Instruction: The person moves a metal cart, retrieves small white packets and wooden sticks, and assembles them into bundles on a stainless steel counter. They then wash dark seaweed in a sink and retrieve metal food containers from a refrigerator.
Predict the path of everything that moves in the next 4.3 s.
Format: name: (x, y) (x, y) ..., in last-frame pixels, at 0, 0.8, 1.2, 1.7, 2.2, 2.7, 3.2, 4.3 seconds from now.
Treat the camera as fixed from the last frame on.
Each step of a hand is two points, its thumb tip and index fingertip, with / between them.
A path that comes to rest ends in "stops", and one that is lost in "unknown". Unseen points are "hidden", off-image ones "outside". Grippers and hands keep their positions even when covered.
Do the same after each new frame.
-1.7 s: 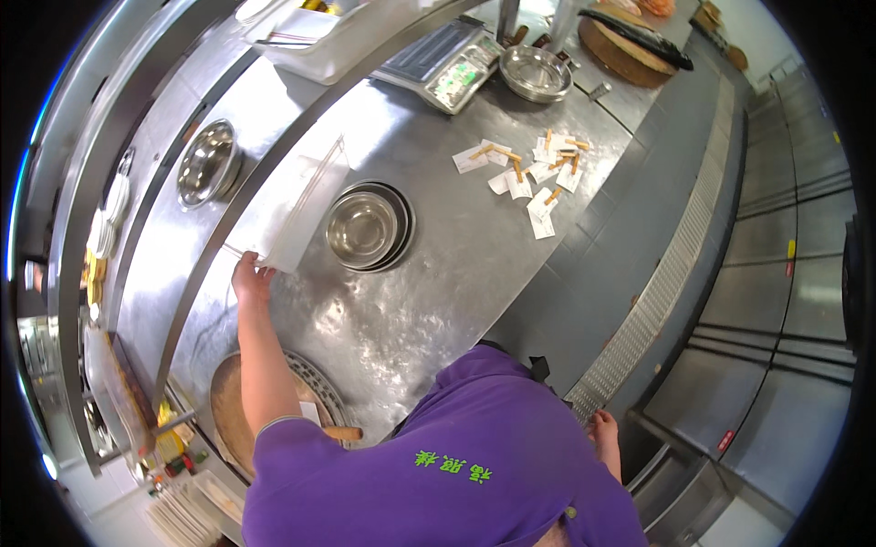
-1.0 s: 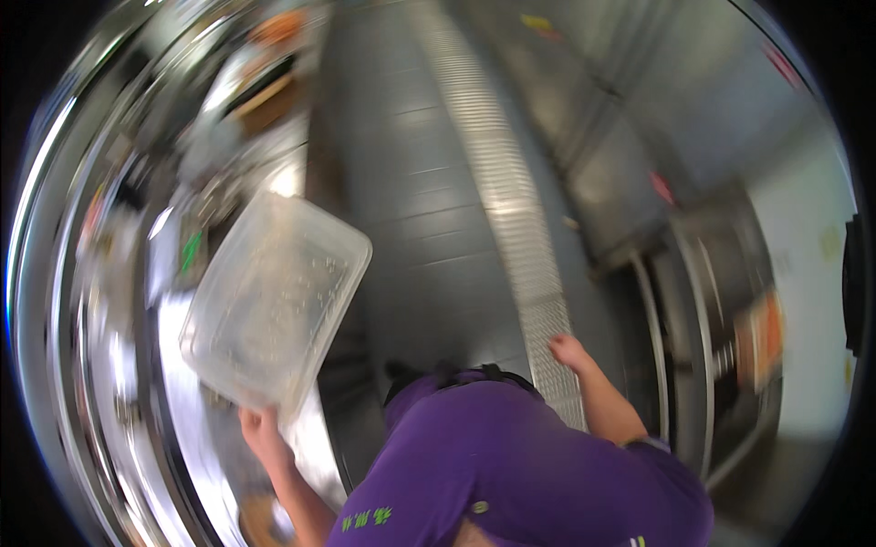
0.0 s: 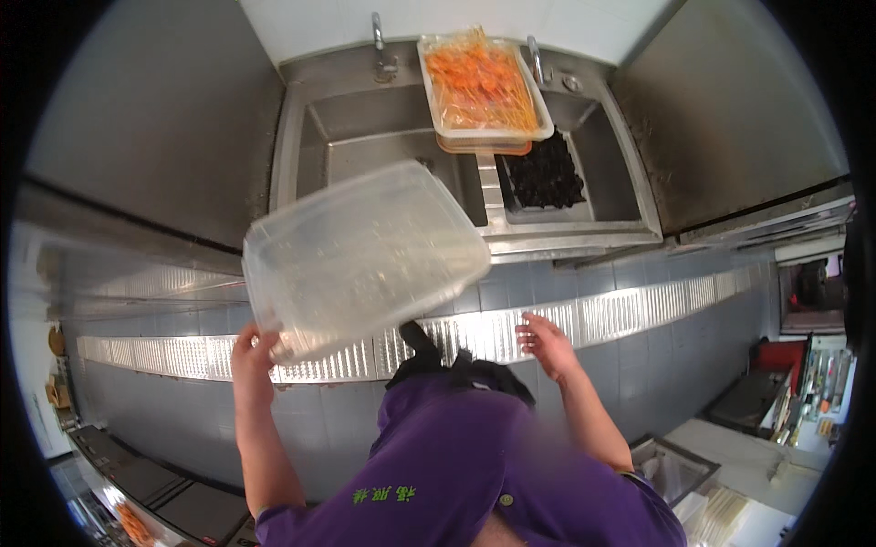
clear plastic container: (364, 260) (373, 173) (364, 203) (372, 205) (397, 192) stops
left hand: (274, 334)/(276, 326) (332, 204)/(328, 212) (317, 230)/(317, 235) (337, 235)/(328, 239) (454, 242)/(443, 236) (463, 236)/(454, 228) (465, 225)/(461, 221) (462, 229)/(461, 226)
right hand: (531, 320)/(522, 315) (497, 204)/(492, 212) (518, 239)/(514, 243) (529, 231)/(528, 236) (513, 266)/(511, 266) (527, 230)/(526, 233) (524, 186)/(521, 173) (510, 195)/(507, 189)

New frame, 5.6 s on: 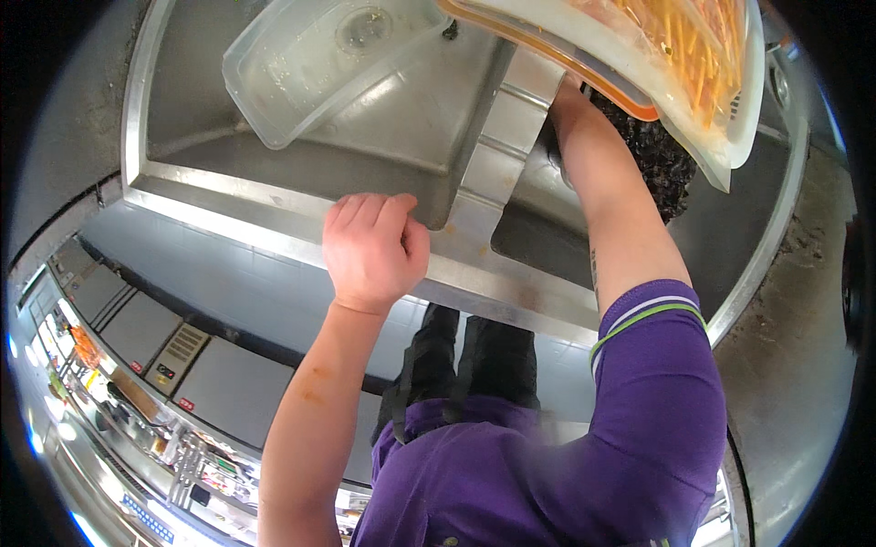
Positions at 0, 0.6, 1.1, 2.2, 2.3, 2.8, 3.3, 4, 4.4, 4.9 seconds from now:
left hand: (403, 217)/(410, 205) (398, 209)/(404, 198) (382, 208)/(388, 200) (389, 208)/(394, 200) (390, 208)/(396, 199) (386, 210)/(393, 201) (383, 220)/(389, 209) (390, 206)/(383, 186) (386, 391)/(382, 386) (377, 404)/(378, 395)
right hand: (529, 77)/(533, 64) (626, 162)/(630, 146) (643, 155)/(672, 157) (578, 223)/(572, 207) (575, 224)/(571, 214) (685, 218)/(674, 215) (642, 208)/(634, 206) (725, 196)/(730, 170) (696, 278)/(704, 248) (532, 305)/(528, 289)

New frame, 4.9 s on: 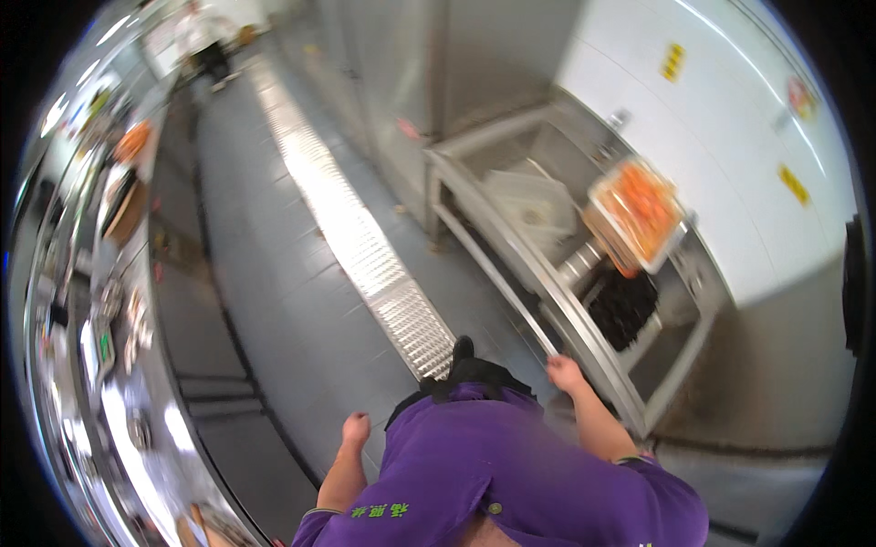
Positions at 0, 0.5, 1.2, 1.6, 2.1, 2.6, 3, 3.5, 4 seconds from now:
left hand: (366, 416)/(365, 415) (355, 441)/(360, 445) (319, 413)/(323, 415) (298, 396)/(304, 399) (245, 421)/(245, 418) (368, 407)/(373, 410) (348, 363)/(352, 365) (299, 443)/(301, 443) (301, 447)/(302, 447)
right hand: (551, 369)/(550, 363) (474, 310)/(473, 308) (394, 250)/(393, 250) (398, 250)/(397, 251) (278, 262)/(279, 263) (218, 317)/(220, 317) (227, 328)/(228, 329) (224, 292)/(228, 291) (236, 286)/(240, 285)

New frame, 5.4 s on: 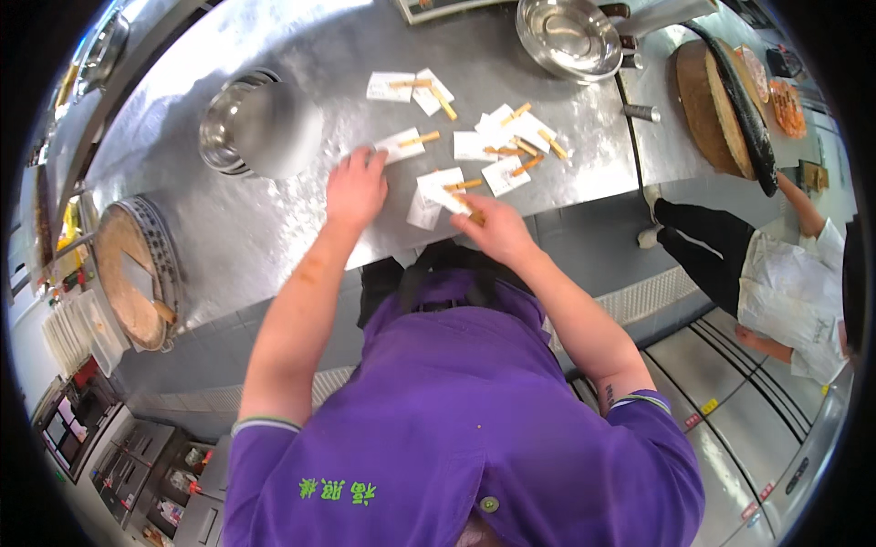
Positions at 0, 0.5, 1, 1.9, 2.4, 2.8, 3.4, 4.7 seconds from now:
white paper slip with pale clothespin: (402, 145) (374, 108) (366, 128) (361, 136) stops
white paper slip with wooden clothespin: (453, 198) (429, 162) (426, 135) stops
white paper slip with wooden clothespin: (442, 183) (442, 183) (442, 183) (412, 154) (384, 159) stops
white paper slip with brown clothespin: (478, 146) (478, 146) (478, 148) (496, 214) (400, 260) (389, 278) (401, 289) (385, 269)
white paper slip with pale clothespin: hidden hidden hidden (497, 140) (497, 140) (511, 136) (392, 265) (370, 245)
white paper slip with pale clothespin: (501, 123) (501, 123) (501, 123) (501, 123) (501, 123) (501, 123) (501, 123) (407, 209)
left hand: (378, 178)/(381, 155) (370, 119)/(374, 108) (348, 139)/(341, 122) (410, 170)/(412, 145) (399, 257)/(403, 243) (383, 271)/(381, 251) (373, 248)/(395, 243) (376, 255)/(370, 220)
right hand: (455, 218)/(460, 199) (454, 178)/(451, 157) (516, 158)/(515, 148) (517, 234)/(520, 227) (481, 197)/(486, 185) (539, 155)/(546, 151) (426, 277)/(429, 265) (402, 241)/(397, 223)

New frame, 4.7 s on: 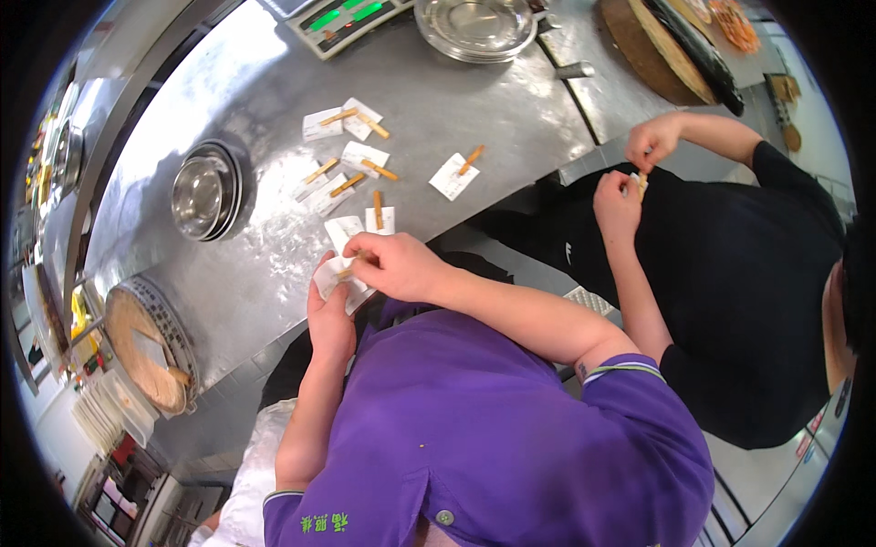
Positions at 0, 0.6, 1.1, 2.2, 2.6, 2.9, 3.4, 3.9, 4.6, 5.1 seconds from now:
white paper slip with brown clothespin: (355, 295) (362, 305) (357, 306) (379, 328) (382, 325) (375, 335) (380, 333) (372, 344) (376, 381) (387, 402)
white paper slip with pale clothespin: (335, 276) (339, 288) (338, 296) (365, 304) (376, 308) (374, 303) (372, 312) (357, 330) (359, 369) (367, 394)
white paper slip with pale clothespin: (345, 237) (384, 232) (348, 256) hidden hidden hidden hidden hidden hidden hidden
white paper slip with brown clothespin: (456, 175) (456, 175) (449, 179) (357, 285) (352, 286) (347, 294) (347, 300) hidden hidden hidden
white paper slip with wooden clothespin: (638, 183) (638, 183) (638, 183) (638, 183) (638, 183) (458, 102) (300, 290) (310, 320) (318, 366) (321, 406)
left hand: (344, 284)/(332, 253) (339, 276)/(345, 261) (324, 289)/(326, 276) (351, 296)/(363, 288) (353, 298)/(360, 286) (347, 308)/(353, 297) (353, 306)/(356, 292) (337, 307)/(352, 301) (332, 367)/(347, 355) (343, 393)/(356, 367)
right hand: (357, 266)/(351, 251) (354, 271)/(348, 262) (461, 172)/(446, 153) (364, 292)/(352, 280) (371, 260)/(369, 242) (486, 107)/(492, 91) (359, 284)/(359, 268) (357, 311)/(354, 296) (352, 347)/(348, 338) (358, 369)/(354, 361)

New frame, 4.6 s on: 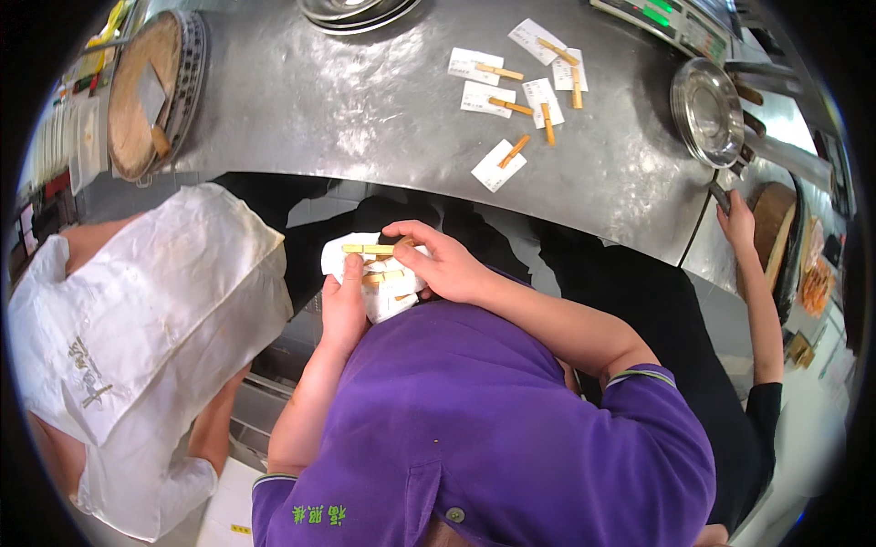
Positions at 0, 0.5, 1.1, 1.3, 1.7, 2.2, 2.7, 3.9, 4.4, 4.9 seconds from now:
white paper slip with brown clothespin: (391, 302) (385, 329) (366, 407) (358, 409) (336, 337) (276, 160) (235, 138) hidden hidden hidden
white paper slip with pale clothespin: (385, 279) (371, 307) (346, 395) (336, 398) (317, 321) (265, 156) (231, 138) hidden hidden hidden
white paper slip with wooden clothespin: (356, 252) (346, 275) (318, 367) (309, 371) (287, 299) (249, 144) (219, 137) hidden hidden hidden
left hand: (351, 253)/(368, 249) (337, 283)/(365, 266) (332, 377)/(336, 342) (319, 378)/(332, 348) (304, 309)/(313, 284) (259, 161)/(262, 149) (369, 354)/(368, 350) (296, 377)/(302, 377) (158, 336)/(164, 335) (160, 317)/(163, 318)
right hand: (398, 254)/(391, 237) (380, 275)/(377, 263) (355, 345)/(352, 328) (347, 346)/(342, 331) (328, 273)/(322, 261) (293, 104)/(295, 90) (313, 227)/(307, 223) (186, 284)/(190, 276) (182, 271)/(188, 269) (100, 221)/(103, 215)

